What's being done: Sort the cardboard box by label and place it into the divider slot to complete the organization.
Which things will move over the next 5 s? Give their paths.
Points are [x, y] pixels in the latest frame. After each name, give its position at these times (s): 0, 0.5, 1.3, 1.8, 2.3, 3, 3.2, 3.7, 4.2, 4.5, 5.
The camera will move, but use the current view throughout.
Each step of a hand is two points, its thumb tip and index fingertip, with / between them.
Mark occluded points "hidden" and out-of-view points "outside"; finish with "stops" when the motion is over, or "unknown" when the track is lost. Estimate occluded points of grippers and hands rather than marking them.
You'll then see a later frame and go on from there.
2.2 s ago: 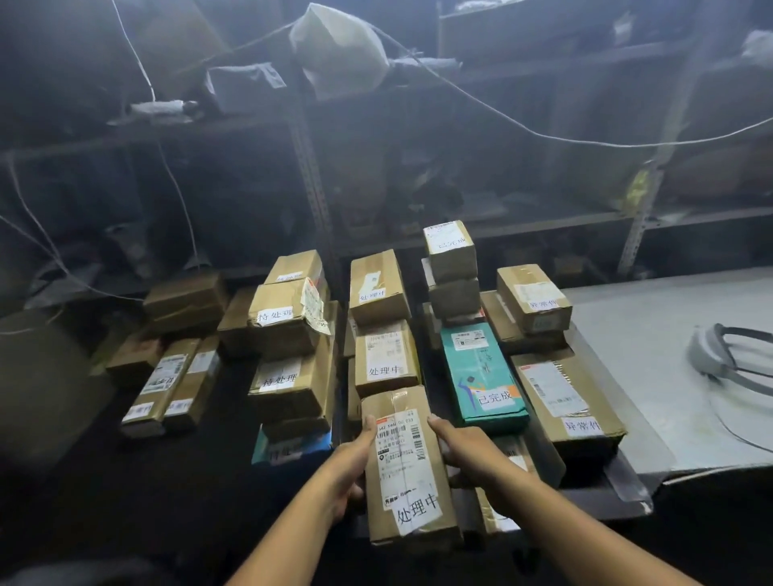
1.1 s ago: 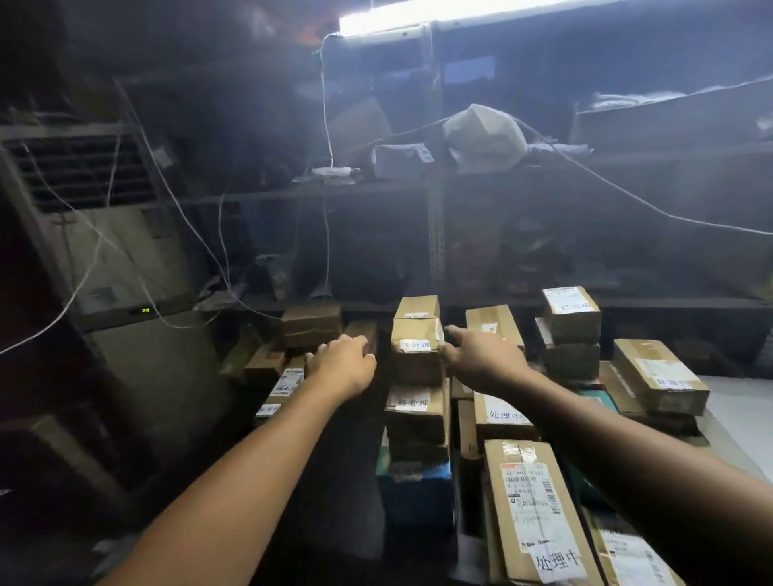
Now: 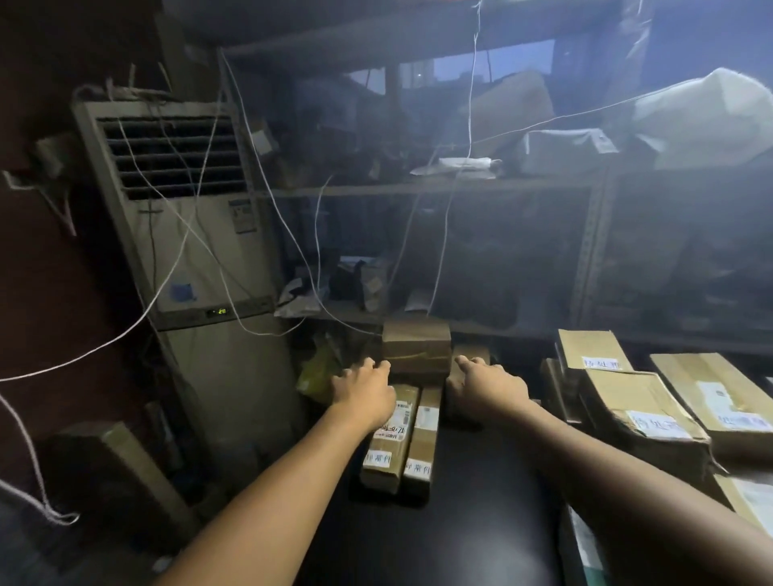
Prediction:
wide cardboard box labeled 异常件: [417, 343] [417, 343] [415, 337] [410, 323] [408, 288] [402, 288] [404, 283] [416, 255] [407, 264] [411, 298] [431, 326]
left hand: [389, 383]/[384, 362] [390, 352]/[386, 341] [384, 324]/[381, 341] [371, 307]/[367, 330] [359, 270]/[361, 294] [347, 266]/[365, 278] [347, 269]/[370, 278] [364, 259]/[394, 267] [352, 243]/[368, 261] [359, 268]/[383, 293] [369, 294]/[399, 306]
right hand: [448, 374]/[455, 357] [440, 344]/[447, 337] [437, 330]/[433, 339] [441, 316]/[433, 320] [431, 283]/[441, 265] [413, 289]/[413, 252] [417, 281]/[420, 252] [440, 252]/[456, 252] [442, 263]/[427, 260] [443, 295]/[435, 306] [465, 320]/[459, 338]

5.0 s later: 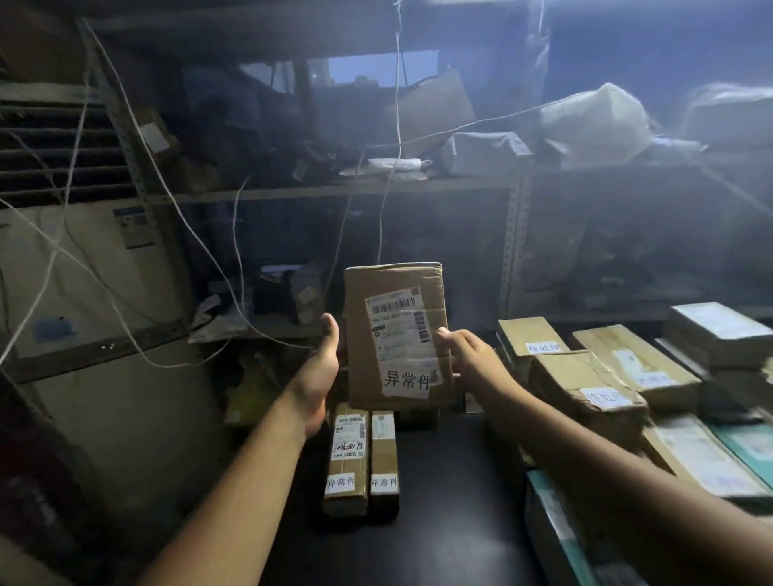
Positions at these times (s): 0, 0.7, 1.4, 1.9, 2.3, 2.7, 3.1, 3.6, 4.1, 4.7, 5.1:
wide cardboard box labeled 异常件: [399, 336] [518, 317] [707, 289] outside outside outside outside outside outside outside hidden
left hand: [332, 311]/[360, 319] [458, 286]/[488, 303] [689, 260]/[669, 270] [742, 259]/[725, 273] outside outside outside outside outside [619, 447]/[565, 419] [430, 534]/[387, 497]
right hand: [436, 326]/[430, 345] [569, 324]/[564, 339] outside/[729, 302] outside outside outside outside outside outside [721, 396]/[685, 380] [535, 443]/[518, 419]

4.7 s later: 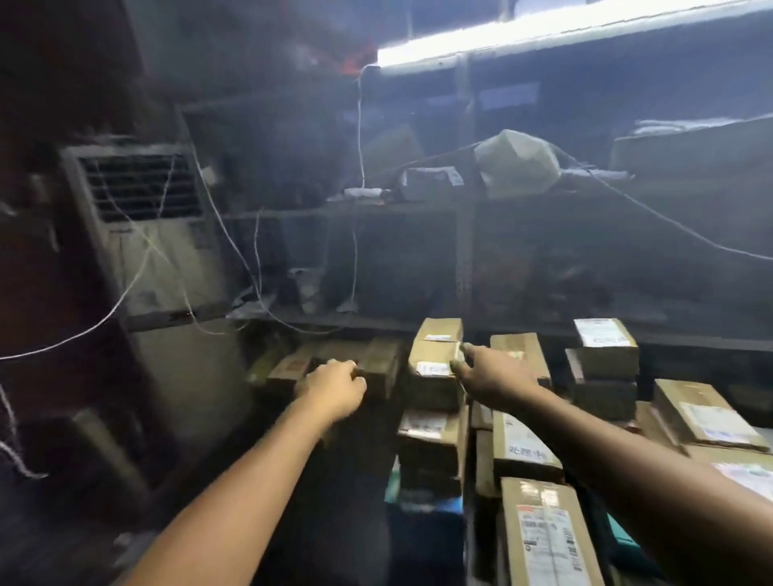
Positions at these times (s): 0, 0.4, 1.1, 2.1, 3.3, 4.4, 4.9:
oblong cardboard box labeled 异常件: [378, 364] [378, 364] [378, 364] [375, 357] [360, 357] [286, 296] [286, 294]
left hand: [362, 375]/[354, 361] [247, 404]/[243, 389] [256, 363]/[253, 357] [364, 357]/[359, 363] [346, 336]/[350, 344] [262, 281]/[285, 290] unknown
right hand: [451, 358]/[458, 352] [327, 370]/[339, 363] [321, 360]/[329, 363] [375, 363]/[378, 368] [373, 351]/[363, 358] [309, 277]/[303, 272] [313, 275]/[307, 271]

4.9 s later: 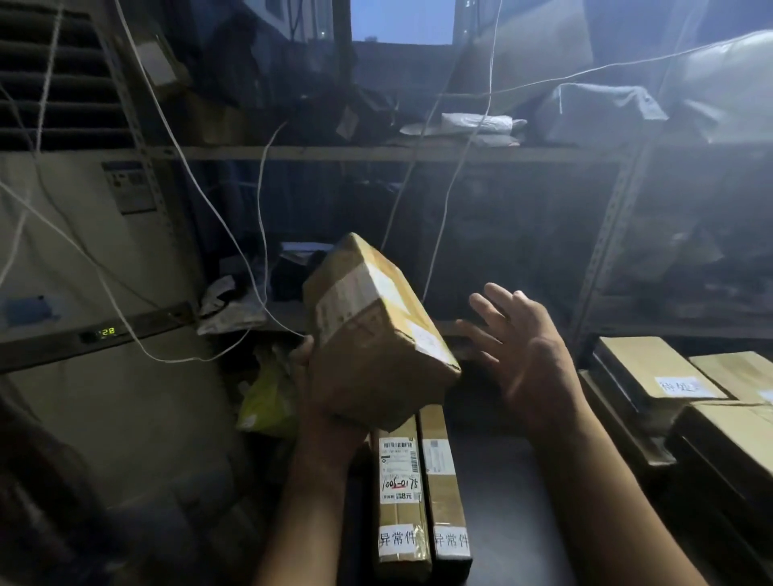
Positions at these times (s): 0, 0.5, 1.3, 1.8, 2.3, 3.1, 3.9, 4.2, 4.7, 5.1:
oblong cardboard box labeled 异常件: [412, 323] [411, 318] [627, 292] hidden hidden outside outside outside outside outside
right hand: [514, 293]/[483, 282] [469, 318]/[435, 329] [752, 269]/[672, 254] unknown

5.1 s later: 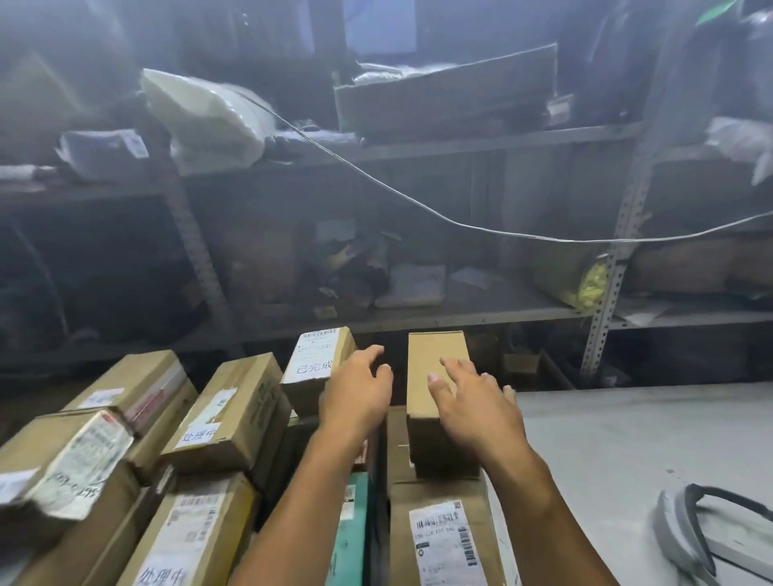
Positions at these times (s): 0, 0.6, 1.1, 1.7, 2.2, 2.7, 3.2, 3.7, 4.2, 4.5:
left hand: [385, 361]/[380, 341] outside outside outside outside outside outside outside outside outside
right hand: [433, 371]/[441, 354] outside/[35, 498] outside outside outside outside outside outside outside outside

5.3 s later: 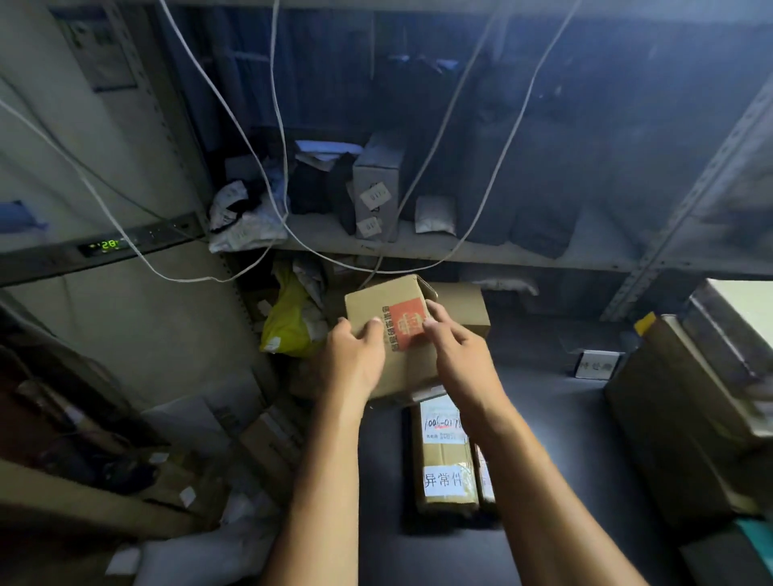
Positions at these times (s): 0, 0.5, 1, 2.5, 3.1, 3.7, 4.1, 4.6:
small cardboard box with red print, labeled 处理中: [394, 338] [480, 355] [568, 374] outside outside outside outside outside
left hand: [378, 310]/[369, 323] [448, 325]/[455, 341] [533, 378]/[593, 349] outside outside unknown
right hand: [424, 316]/[408, 296] [636, 344]/[615, 306] [765, 398]/[705, 368] outside unknown

